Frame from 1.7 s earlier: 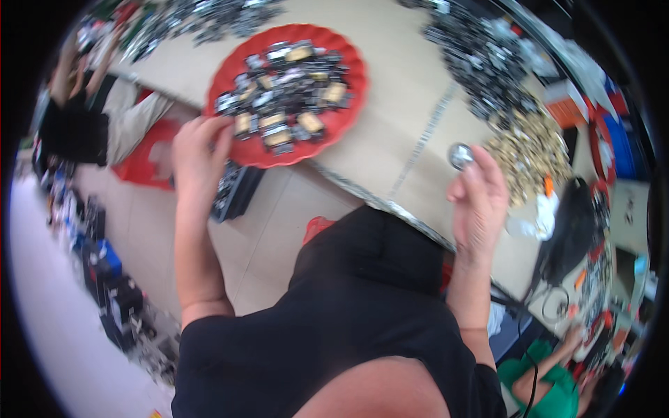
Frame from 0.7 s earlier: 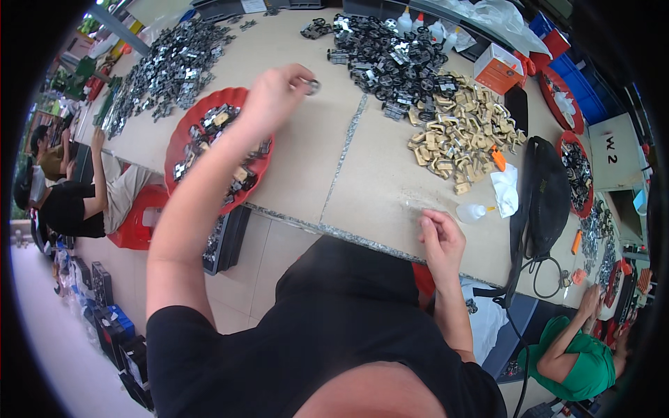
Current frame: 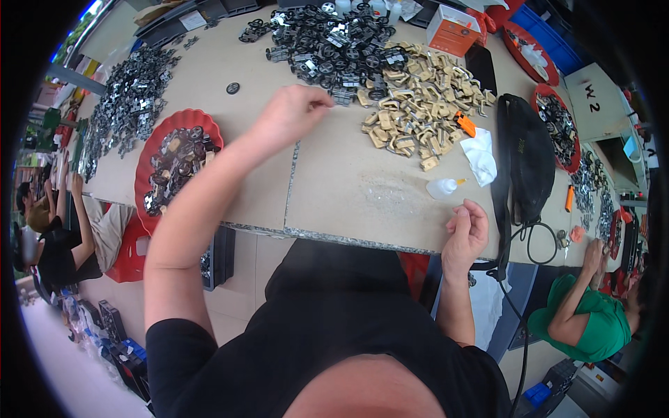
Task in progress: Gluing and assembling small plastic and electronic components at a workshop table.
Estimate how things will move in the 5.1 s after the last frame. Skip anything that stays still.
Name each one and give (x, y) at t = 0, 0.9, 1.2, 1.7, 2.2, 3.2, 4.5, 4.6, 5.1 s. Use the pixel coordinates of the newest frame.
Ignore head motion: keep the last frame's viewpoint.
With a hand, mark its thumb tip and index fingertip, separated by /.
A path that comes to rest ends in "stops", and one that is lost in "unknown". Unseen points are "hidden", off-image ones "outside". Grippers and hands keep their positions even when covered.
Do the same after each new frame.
white glue bottle with yellow nozzle: (442, 187) (442, 187) (445, 187) (452, 191) (454, 189) (448, 192) (456, 196) (456, 186) (452, 185)
tan plastic toy car seat: hidden (369, 133) (365, 148) (365, 148) (365, 148) (365, 148) (365, 148) (365, 148) (368, 159)
left hand: (322, 107)/(327, 100) (364, 141)/(366, 126) (355, 138)/(354, 127) (333, 130)/(332, 121) (251, 85)/(248, 77) (115, 177)/(113, 166) (226, 104)/(236, 86) (307, 147)/(315, 130) (346, 142)/(341, 138)
right hand: (462, 210)/(465, 201) (436, 194)/(448, 179) (442, 193)/(452, 179) (451, 194)/(462, 178) (456, 190)/(464, 177) (447, 195)/(458, 181) (450, 195)/(460, 181) (445, 196)/(456, 182) (439, 194)/(451, 174)

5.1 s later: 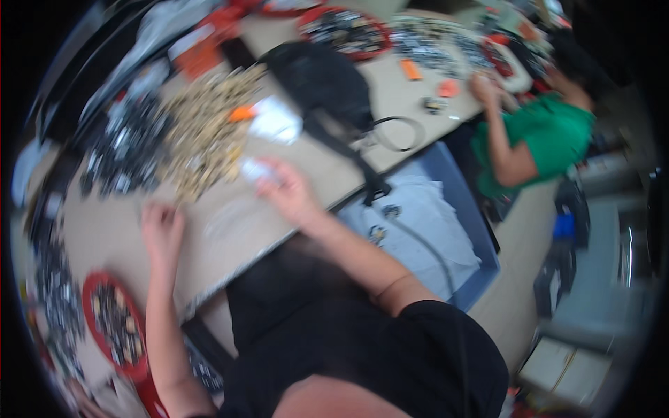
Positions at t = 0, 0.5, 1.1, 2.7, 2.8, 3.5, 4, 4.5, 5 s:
white glue bottle with yellow nozzle: (256, 170) (245, 177) (230, 191) (235, 210) stops
tan plastic toy car seat: (190, 213) (195, 220) (203, 222) stops
left hand: (176, 212)/(172, 213) (185, 224)/(192, 209) (197, 226)/(200, 212) (203, 232)/(203, 218) unknown
right hand: (260, 185)/(258, 161) (252, 171)/(248, 165) (231, 188)/(230, 175) (231, 215)/(235, 197) (232, 214)/(235, 197) (226, 214)/(233, 195) stops

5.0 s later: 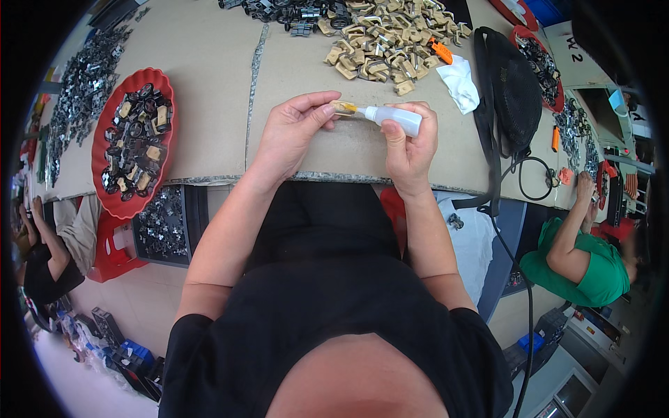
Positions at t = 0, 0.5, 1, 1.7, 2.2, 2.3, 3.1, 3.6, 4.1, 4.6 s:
white glue bottle with yellow nozzle: (396, 119) (397, 119) (437, 104) (433, 112) stops
tan plastic toy car seat: (343, 108) (339, 105) (338, 102) (353, 114) (371, 118) (372, 117) (376, 124) (339, 117) (341, 119) (334, 125)
dark toy car chassis: (300, 29) (300, 29) (300, 29) (300, 29) (300, 29) (300, 29) (289, 38) (319, 120) (323, 120) (323, 124)
left hand: (332, 109)/(339, 97) (328, 105)/(335, 94) (324, 101)/(335, 92) (339, 109)/(349, 102) (360, 111)/(370, 106) (363, 110)/(372, 105) (294, 47)/(276, 25) (321, 136)/(327, 95) (319, 128)/(315, 101) (325, 135)/(322, 106)
right hand: (381, 120)/(399, 108) (384, 119)/(400, 109) (425, 108)/(440, 96) (431, 115)/(448, 103) (386, 124)/(359, 114) (385, 124)/(360, 112) (380, 141)/(378, 115) (339, 134)/(342, 102) (345, 135)/(343, 104) (347, 133)/(341, 108)

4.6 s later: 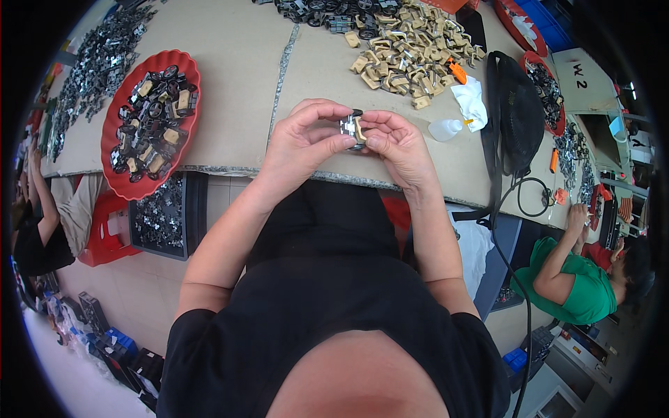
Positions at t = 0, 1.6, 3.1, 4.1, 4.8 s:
tan plastic toy car seat: (358, 131) (352, 132) (346, 140) (360, 128) (348, 136)
dark toy car chassis: (349, 129) (347, 132) (345, 142) (356, 128) (350, 132)
left hand: (349, 139)/(349, 112) (350, 145)/(350, 121) (334, 145)/(335, 133) (339, 140)/(350, 117) (345, 142)/(348, 114)
right hand: (368, 140)/(363, 115) (362, 139)/(359, 116) (353, 154)/(355, 136) (357, 134)/(355, 112) (352, 143)/(351, 117)

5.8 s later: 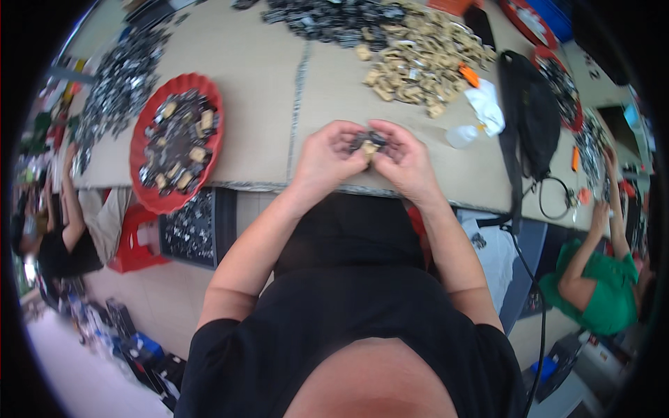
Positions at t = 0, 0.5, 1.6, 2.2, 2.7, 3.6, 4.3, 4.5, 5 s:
white glue bottle with yellow nozzle: (462, 135) (462, 135) (458, 137) (448, 121) (429, 132) (421, 136) stops
dark toy car chassis: (368, 142) (173, 139) hidden hidden hidden hidden hidden hidden hidden
tan plastic toy car seat: (371, 77) (371, 77) (347, 91) (370, 119) (369, 123) (372, 127) stops
left hand: (368, 153)/(365, 132) (174, 134)/(162, 123) (342, 95)/(353, 83) (361, 121)/(364, 109) (364, 128)/(366, 113) (366, 132)/(370, 117) unknown
right hand: (377, 157)/(375, 124) (375, 147)/(377, 120) (453, 143)/(464, 130) (458, 126)/(452, 112) (430, 132)/(431, 120) (415, 138)/(422, 128) (410, 142)/(421, 130) stops

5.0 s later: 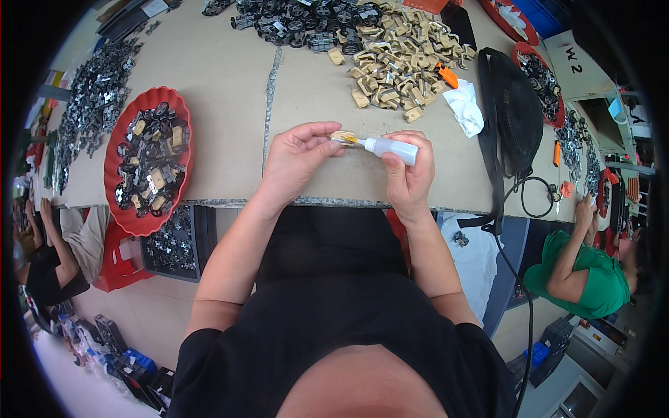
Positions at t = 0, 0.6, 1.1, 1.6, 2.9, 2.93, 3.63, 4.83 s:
white glue bottle with yellow nozzle: (392, 149) (395, 148) (414, 142) (446, 140) stops
tan plastic toy car seat: (343, 138) (341, 135) (339, 134) (344, 134) (391, 149) (390, 149) (369, 143) (347, 148)
dark toy car chassis: (321, 42) (321, 42) (321, 42) (321, 42) hidden hidden (316, 128) (330, 147)
left hand: (337, 144)/(340, 128) (335, 143)/(337, 126) (333, 140)/(336, 123) (335, 137)/(339, 122) (299, 41)/(306, 20) (295, 41)/(304, 21) (301, 129)/(293, 126) (322, 160)/(322, 134)
right hand: (383, 153)/(394, 139) (383, 151)/(398, 138) (407, 143)/(416, 131) (436, 141)/(454, 131) (414, 152)/(384, 141) (412, 153)/(385, 141) (384, 142)/(367, 134) (352, 160)/(352, 130)

